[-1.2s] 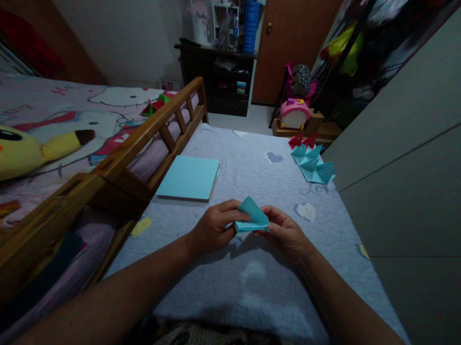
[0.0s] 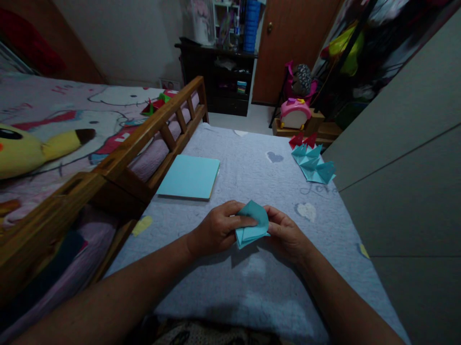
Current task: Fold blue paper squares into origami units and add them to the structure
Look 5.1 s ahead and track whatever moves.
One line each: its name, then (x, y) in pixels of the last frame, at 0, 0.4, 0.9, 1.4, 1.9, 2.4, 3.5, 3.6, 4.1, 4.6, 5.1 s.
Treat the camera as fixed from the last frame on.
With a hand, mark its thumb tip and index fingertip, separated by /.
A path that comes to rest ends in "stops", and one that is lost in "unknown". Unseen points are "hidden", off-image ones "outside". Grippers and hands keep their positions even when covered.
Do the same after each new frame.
folded blue origami paper: (253, 224) (253, 225) (252, 222) (252, 222) (251, 217) (251, 214) (251, 220) (251, 220) (252, 222) stops
right hand: (264, 226)/(259, 218) (265, 225)/(259, 218) (259, 222)/(257, 218) (259, 221)/(256, 218) (262, 221)/(268, 220) (265, 222)/(262, 218) (264, 218)/(259, 221) (264, 216)/(258, 219) (262, 219)/(258, 221) (261, 219)/(257, 221) (259, 222)/(256, 222)

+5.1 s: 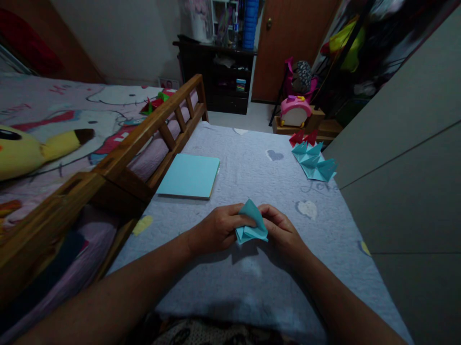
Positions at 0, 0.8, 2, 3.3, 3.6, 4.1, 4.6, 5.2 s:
folded blue origami paper: (251, 223) (252, 218) (252, 226) (254, 230) (256, 235) (250, 224) (250, 221) (249, 220)
left hand: (247, 230)/(260, 230) (247, 229)/(259, 226) (244, 230)/(256, 222) (247, 233)/(255, 238) (250, 238)/(258, 244) (243, 224)/(252, 223) stops
right hand: (259, 220)/(256, 220) (262, 220)/(256, 220) (256, 226)/(259, 226) (257, 219)/(259, 226) (264, 212)/(267, 223) (262, 220)/(264, 221) (261, 222)/(257, 223) (260, 224)/(253, 225)

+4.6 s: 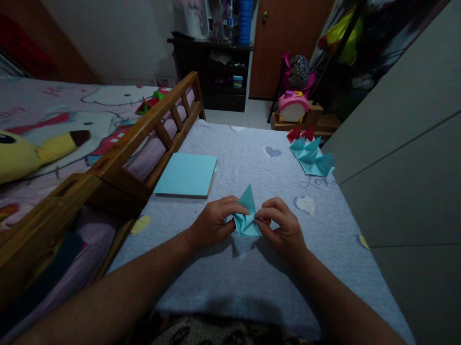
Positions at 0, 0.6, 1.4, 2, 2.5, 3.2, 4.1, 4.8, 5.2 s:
folded blue origami paper: (247, 218) (246, 217) (246, 216) (248, 218) (248, 217) (248, 206) (251, 209) (253, 213) (248, 202)
left hand: (244, 219)/(249, 219) (244, 220)/(250, 220) (244, 218)/(250, 221) (242, 218)/(250, 219) (245, 220)/(250, 222) (245, 217)/(245, 205) (252, 224)/(252, 224) (253, 226)/(252, 230) (248, 211)/(248, 210)
right hand: (259, 218)/(254, 220) (258, 221)/(250, 222) (254, 231)/(246, 233) (253, 216)/(256, 219) (261, 220)/(259, 221) (254, 218)/(256, 225) (254, 219)/(256, 224) (273, 201)/(271, 204) (255, 212)/(256, 215)

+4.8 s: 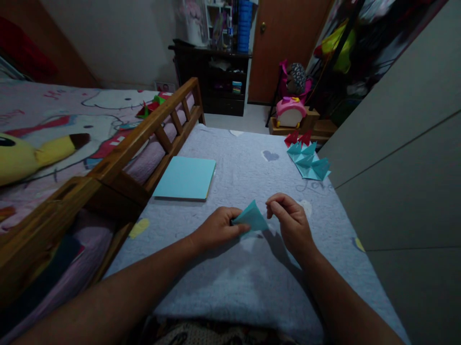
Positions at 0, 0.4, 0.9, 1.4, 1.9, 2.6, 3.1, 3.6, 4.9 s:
folded blue origami paper: (251, 217) (246, 205) (252, 209) (254, 218) (249, 213) (260, 205) (258, 205) stops
left hand: (251, 229)/(250, 233) (246, 214)/(246, 213) (249, 224)/(252, 219) (252, 220)/(250, 213) (253, 219)/(247, 214) (246, 213)/(247, 206) (242, 212)/(247, 206) (241, 216)/(249, 206) (239, 210)/(236, 213)
right hand: (270, 204)/(269, 207) (253, 215)/(254, 218) (253, 212)/(256, 206) (247, 220)/(249, 221) (248, 220)/(249, 214) (261, 205)/(257, 205) (257, 210)/(259, 202) (258, 214)/(266, 200) (259, 209)/(257, 212)

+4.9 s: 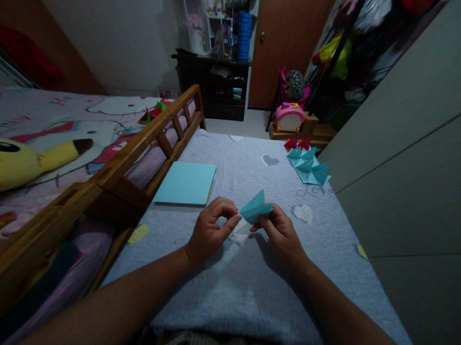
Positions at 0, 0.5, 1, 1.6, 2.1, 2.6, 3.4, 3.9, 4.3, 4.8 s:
folded blue origami paper: (256, 208) (258, 207) (258, 208) (256, 208) (256, 210) (256, 211) (249, 215) stops
left hand: (239, 216)/(236, 219) (238, 216)/(241, 213) (238, 217)/(243, 212) (241, 221)/(250, 214) (241, 222)/(247, 216) (239, 223)/(252, 216) (243, 214)/(247, 215) (241, 210)/(247, 213) (240, 208)/(249, 216) (241, 209)/(251, 218)
right hand: (259, 215)/(257, 218) (261, 215)/(258, 215) (260, 215)/(257, 213) (259, 217)/(255, 217) (259, 219)/(256, 219) (258, 221)/(255, 221) (256, 224)/(251, 224) stops

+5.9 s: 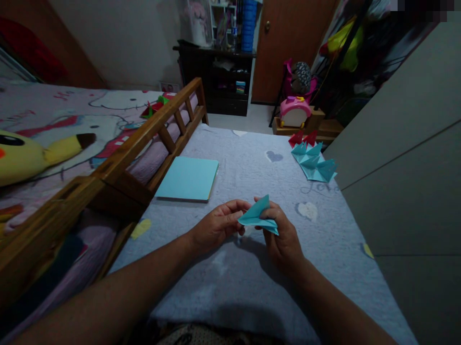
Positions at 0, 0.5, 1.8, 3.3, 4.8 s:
folded blue origami paper: (257, 215) (256, 212) (254, 213) (246, 203) (251, 210)
left hand: (245, 213)/(250, 211) (243, 215)/(248, 210) (242, 209)/(248, 211) (250, 219)/(244, 200) (241, 220)/(248, 221)
right hand: (262, 222)/(257, 221) (263, 223)/(255, 220) (264, 225)/(253, 217) (266, 219)/(265, 203) (267, 220)/(264, 220)

